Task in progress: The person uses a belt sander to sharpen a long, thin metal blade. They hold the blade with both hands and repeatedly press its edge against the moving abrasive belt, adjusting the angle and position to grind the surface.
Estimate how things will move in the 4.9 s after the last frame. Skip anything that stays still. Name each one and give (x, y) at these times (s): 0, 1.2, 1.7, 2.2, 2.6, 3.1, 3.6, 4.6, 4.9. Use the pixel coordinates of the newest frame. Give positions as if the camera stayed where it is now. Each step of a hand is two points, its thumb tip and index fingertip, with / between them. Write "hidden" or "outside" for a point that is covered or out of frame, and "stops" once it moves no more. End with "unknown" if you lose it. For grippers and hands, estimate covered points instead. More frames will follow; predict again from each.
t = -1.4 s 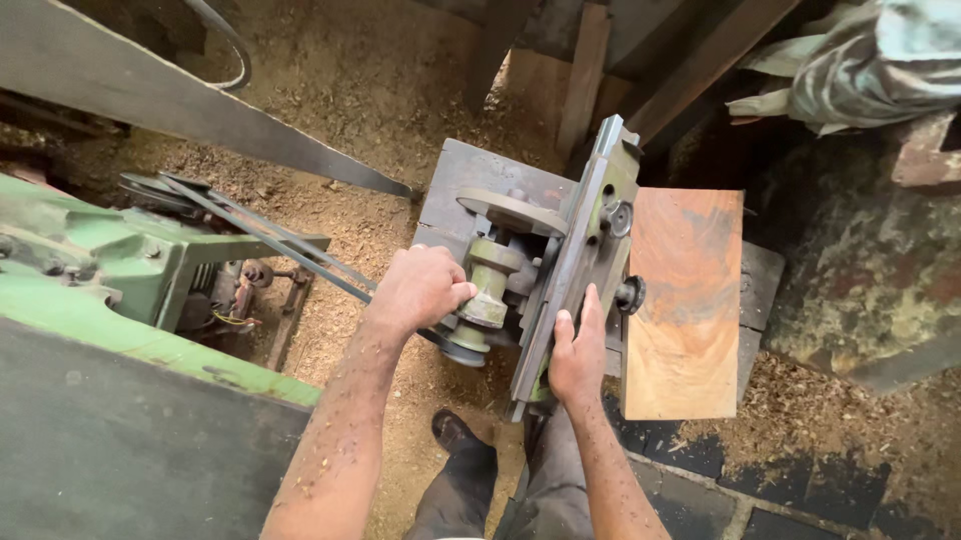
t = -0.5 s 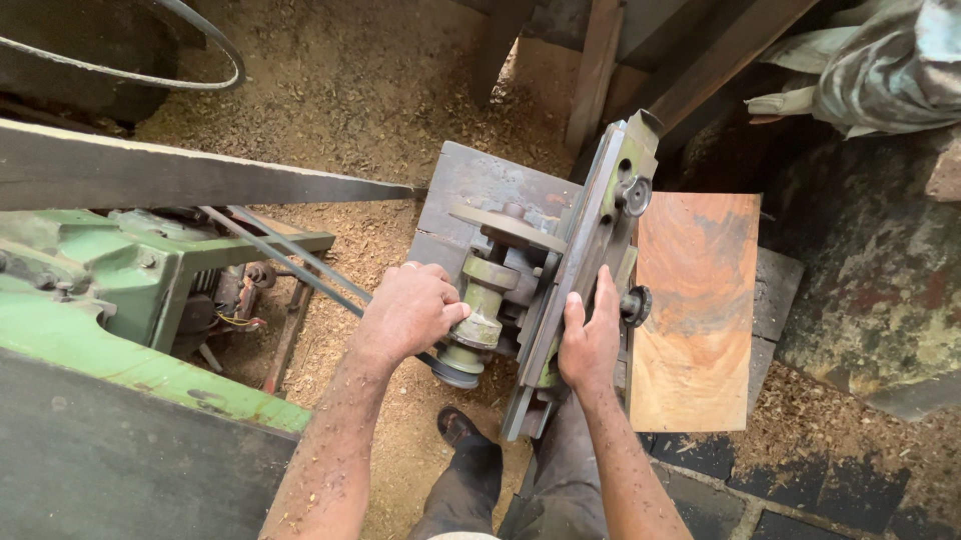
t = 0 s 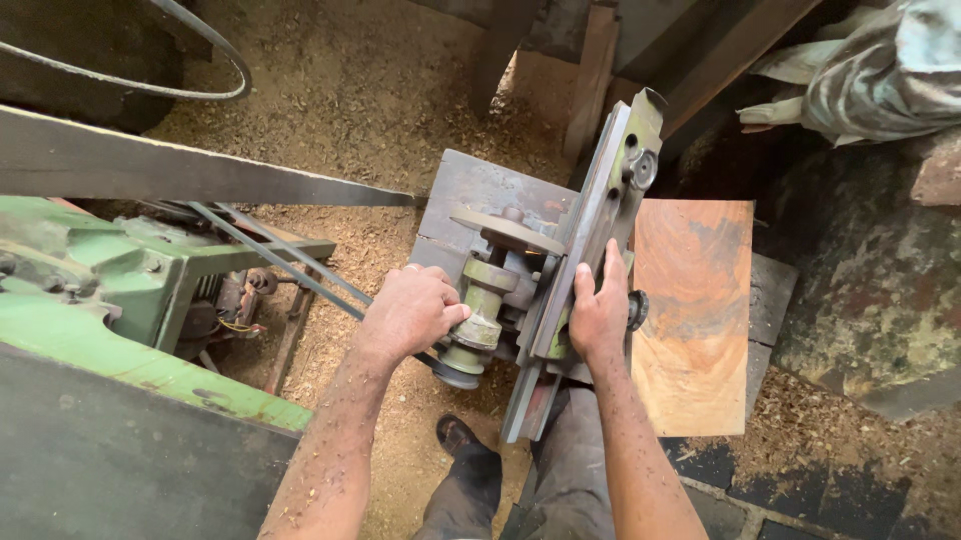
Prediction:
sliding green carriage with clamped blade: (598, 228) (591, 271) (588, 301) (577, 304) (577, 304) (580, 294) (577, 295) (570, 278) (568, 272)
black adjustment handwheel: (637, 310) (637, 310) (637, 310) (639, 308) (646, 330) stops
left hand: (467, 309)/(452, 315) (472, 313)/(456, 316) (474, 312)/(460, 313) (473, 312)/(459, 315) (471, 311)/(456, 313) (468, 310)/(455, 313) (464, 316)/(452, 321) (458, 316)/(439, 314) (455, 326)/(437, 326)
right hand: (585, 268)/(615, 243) (565, 329)/(567, 340) (556, 366)/(561, 374) (641, 287)/(640, 293) (638, 319)/(647, 306) (565, 344)/(572, 321) (561, 345)/(569, 324) (494, 302)/(493, 287) (556, 344)/(562, 323)

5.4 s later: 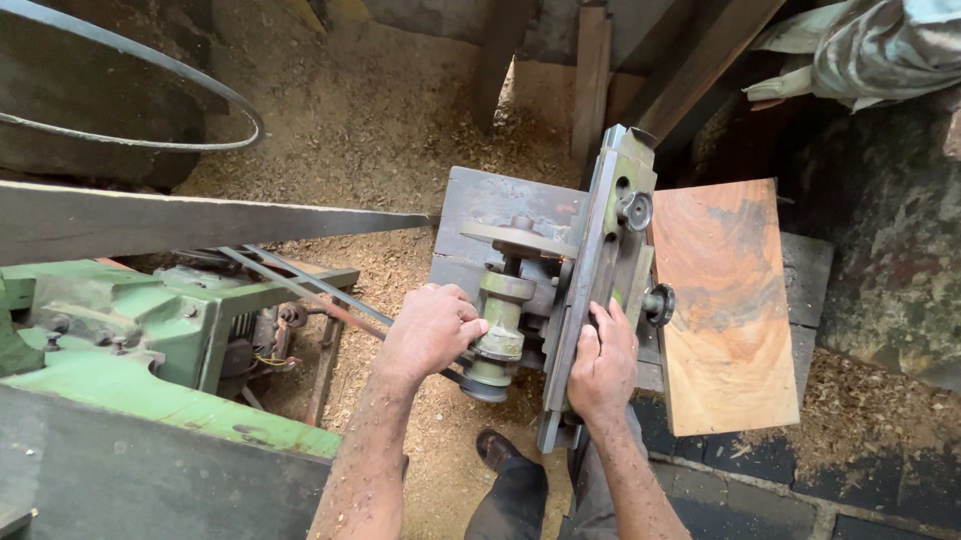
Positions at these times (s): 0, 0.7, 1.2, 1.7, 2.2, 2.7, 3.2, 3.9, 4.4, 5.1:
sliding green carriage with clamped blade: (604, 276) (607, 273) (608, 262) (611, 248) (617, 228) (620, 230) (611, 257) (607, 296) (594, 291) (599, 275)
right hand: (593, 332)/(599, 307) (595, 327)/(601, 302) (597, 319)/(603, 294) (600, 305)/(606, 282) (604, 280)/(610, 260) (605, 287)/(610, 305) (596, 317)/(603, 329) (586, 358)/(595, 370) (578, 343)/(608, 310) unknown

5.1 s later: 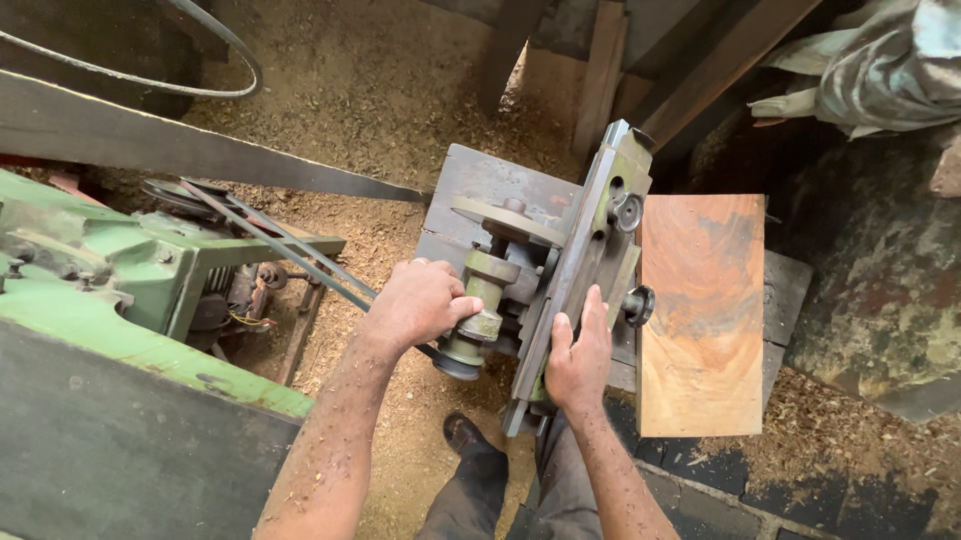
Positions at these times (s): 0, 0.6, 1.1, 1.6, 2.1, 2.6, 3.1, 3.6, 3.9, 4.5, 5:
sliding green carriage with clamped blade: (586, 272) (590, 259) (597, 237) (609, 222) (615, 223) (617, 233) (611, 252) (607, 274) (600, 288) (592, 284) (596, 271)

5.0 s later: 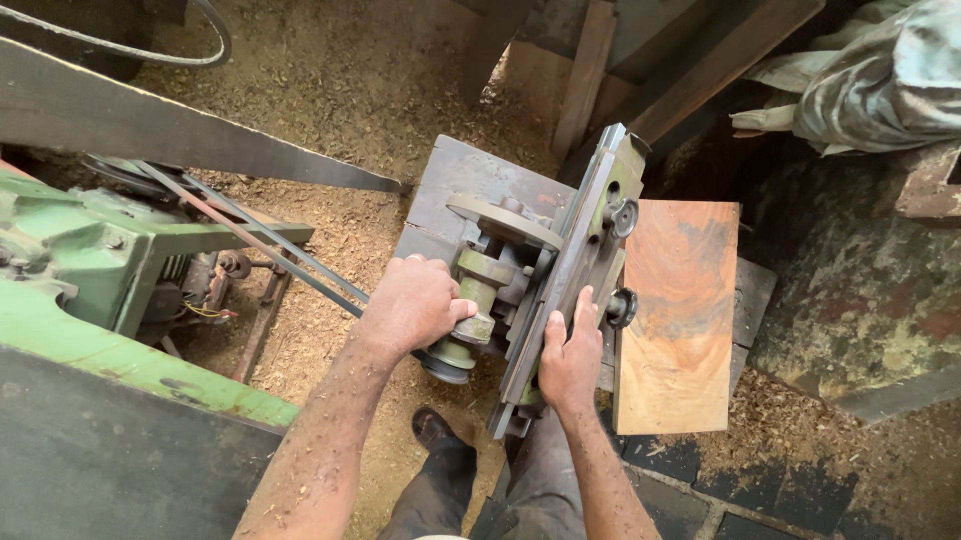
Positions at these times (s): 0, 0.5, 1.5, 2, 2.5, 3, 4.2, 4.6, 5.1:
sliding green carriage with clamped blade: (580, 273) (584, 258) (602, 214) (599, 216) (578, 243) (574, 265) (591, 278) (591, 271) (593, 268)
left hand: (477, 307)/(449, 311) (478, 306)/(448, 311) (480, 309)/(451, 308) (464, 263)/(445, 271) (426, 262)/(431, 275) (445, 252)/(449, 262) (501, 277)/(472, 281) (498, 278)/(469, 286) (495, 282)/(466, 288)
right hand: (557, 317)/(589, 288) (563, 301)/(594, 274) (585, 257)/(609, 240) (580, 277)/(581, 291) (571, 299)/(568, 311) (567, 324)/(566, 332) (600, 325)/(619, 301) (573, 319)/(598, 293) (575, 313)/(599, 287)

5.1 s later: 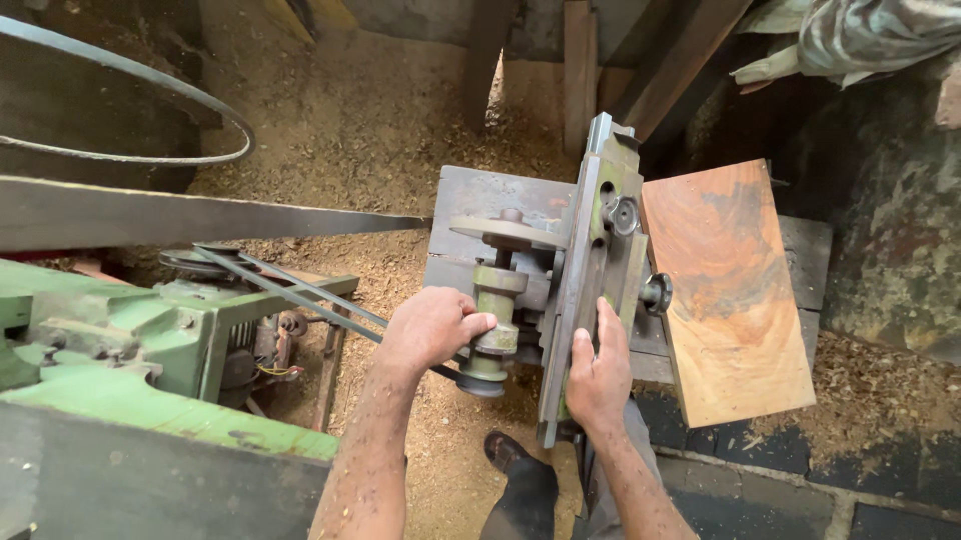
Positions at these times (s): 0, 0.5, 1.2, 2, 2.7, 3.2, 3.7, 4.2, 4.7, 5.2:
sliding green carriage with clamped blade: (596, 282) (584, 270) (583, 250) (579, 241) (577, 231) (578, 209) (578, 220) (572, 249) (570, 277) (571, 282)
left hand: (493, 319)/(469, 328) (481, 338)/(456, 332) (434, 425)/(409, 433) (432, 431)/(409, 438) (428, 437)/(409, 443) stops
right hand: (584, 332)/(605, 301) (569, 321)/(589, 290) (566, 314)/(588, 281) (569, 297)/(591, 264) (574, 281)/(596, 248) (574, 263)/(598, 231) (567, 283)/(573, 291) (556, 311)/(565, 317) (546, 345)/(556, 351) (554, 332)/(583, 305)

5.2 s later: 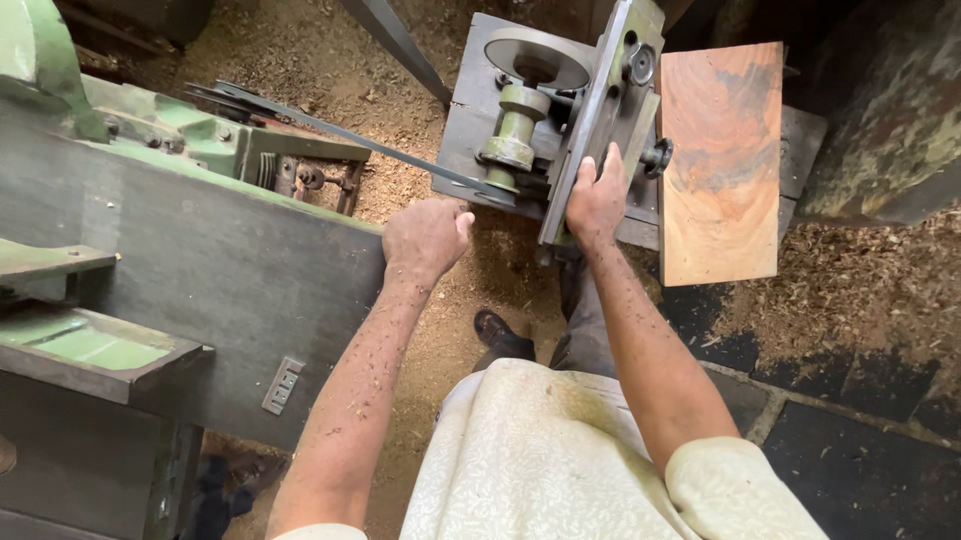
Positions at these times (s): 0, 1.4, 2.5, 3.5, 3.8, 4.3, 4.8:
sliding green carriage with clamped blade: (607, 123) (625, 54) (618, 76) (607, 111) (613, 86) (622, 61) (625, 33)
right hand: (588, 158)/(616, 142) (617, 88)/(640, 75) (603, 127)/(608, 141) (594, 147)/(622, 131) (601, 124)/(628, 111) (610, 95)/(639, 83) (621, 70)/(645, 67)

